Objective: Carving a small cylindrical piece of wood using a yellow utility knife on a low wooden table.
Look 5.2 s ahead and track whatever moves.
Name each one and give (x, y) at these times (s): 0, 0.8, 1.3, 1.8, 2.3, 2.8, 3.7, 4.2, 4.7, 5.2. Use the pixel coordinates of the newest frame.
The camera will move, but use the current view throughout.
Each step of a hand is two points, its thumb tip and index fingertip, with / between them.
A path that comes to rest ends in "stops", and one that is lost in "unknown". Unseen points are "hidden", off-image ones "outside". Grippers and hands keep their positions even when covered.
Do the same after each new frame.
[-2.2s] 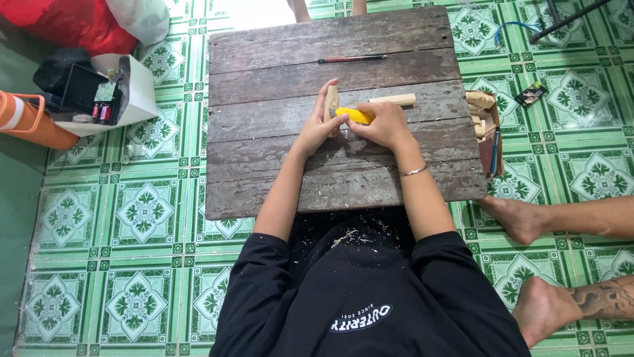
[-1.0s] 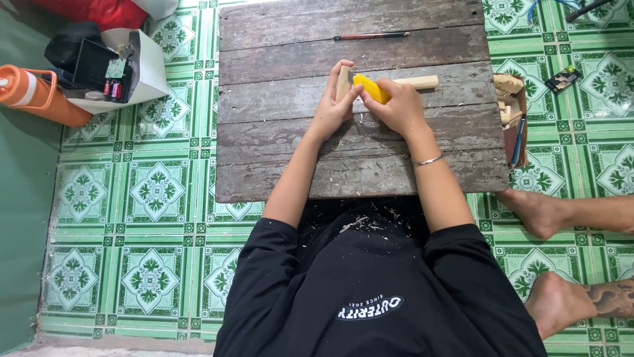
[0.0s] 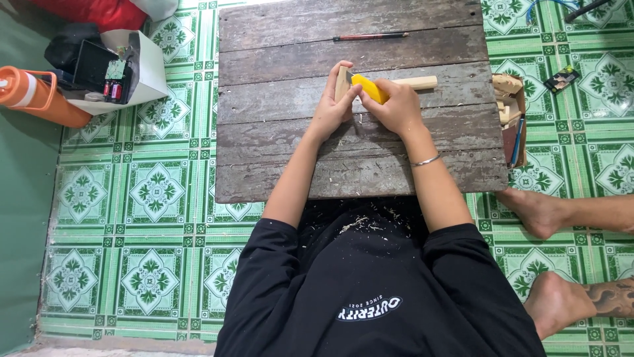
yellow utility knife: (369, 87) (370, 87) (373, 90) (377, 93) (377, 93) (373, 90) (370, 88) (369, 84) (378, 86) (383, 83)
small carved wood piece: (342, 82) (344, 85) (345, 88) (347, 93) (348, 93) (346, 90) (344, 87) (341, 84) (346, 83) (259, 67)
left hand: (360, 88)/(349, 62) (361, 88)/(353, 65) (363, 92)/(358, 68) (367, 97)/(365, 81) (367, 96)/(366, 83) (361, 90)/(362, 82) (358, 87)/(359, 79) (360, 86)/(356, 84) (366, 87)/(358, 68) (269, 71)/(276, 65)
right hand: (361, 94)/(373, 93) (364, 95)/(378, 94) (366, 98)/(375, 92) (369, 99)/(377, 94) (368, 99)/(377, 93) (364, 98)/(377, 89) (361, 94)/(376, 88) (358, 91)/(374, 89) (371, 92)/(382, 88) (377, 88)/(389, 87)

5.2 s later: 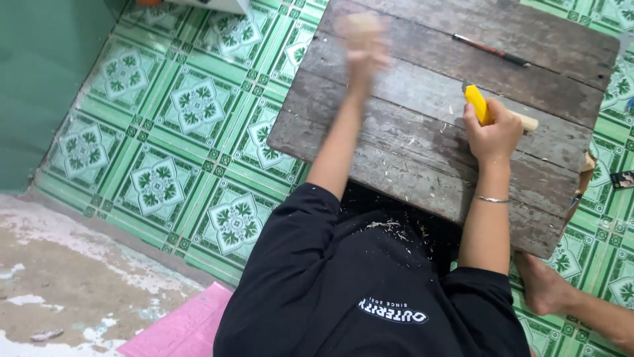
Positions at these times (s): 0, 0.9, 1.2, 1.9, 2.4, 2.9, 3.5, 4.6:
yellow utility knife: (477, 103) (467, 101) (478, 96) (452, 108) (474, 96) (446, 117) stops
small carved wood piece: (363, 32) (394, 61) (434, 95) (434, 86) stops
left hand: (371, 40)/(379, 38) (395, 40)/(411, 44) (441, 79)/(453, 73) (446, 108)/(452, 66) (446, 103)/(447, 64) (436, 115)/(445, 63) stops
right hand: (469, 106)/(479, 110) (461, 104)/(471, 104) (472, 96)/(483, 92) (444, 109)/(458, 110) (468, 95)/(474, 97) (438, 119)/(449, 113) (439, 118)/(451, 111) (436, 118)/(446, 112)

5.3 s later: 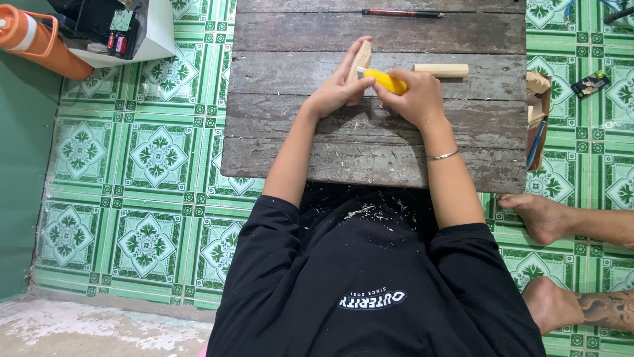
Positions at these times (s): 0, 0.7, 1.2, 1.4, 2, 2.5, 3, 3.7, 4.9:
yellow utility knife: (385, 81) (386, 80) (385, 81) (385, 81) (385, 80) (385, 82) (384, 79) (396, 69) (421, 51)
small carved wood piece: (360, 61) (359, 64) (359, 64) (360, 64) (358, 63) (359, 63) (357, 59) (372, 78) (335, 29)
left hand: (373, 86)/(363, 32) (375, 83)/(368, 38) (374, 85)/(368, 37) (374, 84)/(369, 37) (374, 86)/(366, 36) (374, 89)/(367, 34) (374, 82)/(363, 30) (360, 79)/(365, 46) (340, 24)/(334, 5)
right hand: (377, 85)/(389, 76) (378, 85)/(390, 76) (377, 86)/(389, 78) (377, 86)/(389, 79) (378, 85)/(390, 76) (378, 88)/(389, 76) (375, 83)/(390, 80) (389, 76)/(397, 66) (416, 55)/(424, 44)

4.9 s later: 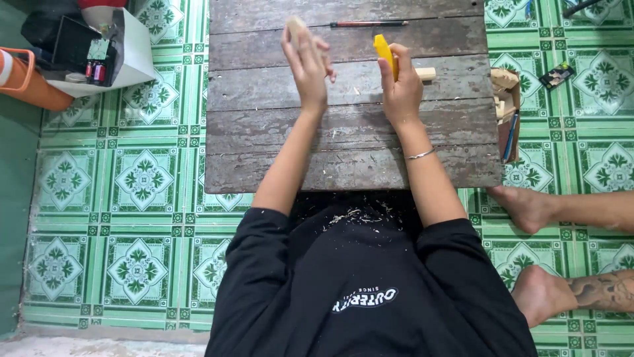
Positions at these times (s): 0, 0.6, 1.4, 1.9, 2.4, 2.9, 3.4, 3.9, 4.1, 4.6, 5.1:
yellow utility knife: (385, 56) (358, 88) (361, 81) (362, 84) (366, 85) (364, 79) (366, 85) (365, 85) (365, 84) (364, 85) (365, 80)
small carved wood piece: (302, 42) (338, 66) (338, 62) (336, 61) (341, 67) stops
left hand: (306, 36)/(300, 19) (332, 56)/(335, 31) (356, 77)/(332, 34) (358, 79)/(327, 32) (357, 86)/(338, 38) (356, 76)/(334, 37) (357, 84)/(339, 38) stops
right hand: (380, 60)/(388, 49) (354, 93)/(361, 82) (353, 83)/(366, 78) (354, 87)/(364, 81) (357, 89)/(368, 80) (355, 83)/(369, 81) (359, 91)/(366, 82) (359, 91)/(367, 82) (359, 89)/(369, 81) stops

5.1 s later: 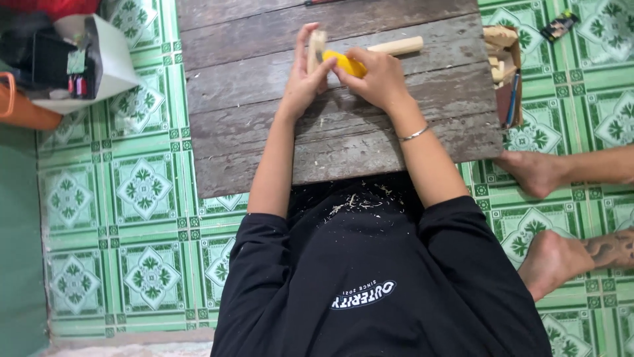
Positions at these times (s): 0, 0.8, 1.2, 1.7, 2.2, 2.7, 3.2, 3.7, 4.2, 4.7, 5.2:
yellow utility knife: (344, 62) (341, 68) (341, 66) (370, 36) (341, 75) (344, 72) (349, 60) (346, 70) stops
left hand: (336, 64)/(313, 22) (313, 45)/(322, 34) (311, 45)/(319, 29) (297, 39)/(307, 24) (301, 41)/(311, 23) (339, 76)/(311, 20) (340, 68)/(303, 16) (337, 77)/(310, 18) (336, 76)/(312, 21) (334, 73)/(311, 22) (333, 68)/(309, 21)
right hand: (337, 69)/(348, 61) (337, 76)/(345, 64) (337, 72)/(346, 61) (361, 41)/(366, 36) (338, 82)/(344, 74) (341, 81)/(345, 69) (346, 68)/(352, 60) (341, 78)/(347, 65) stops

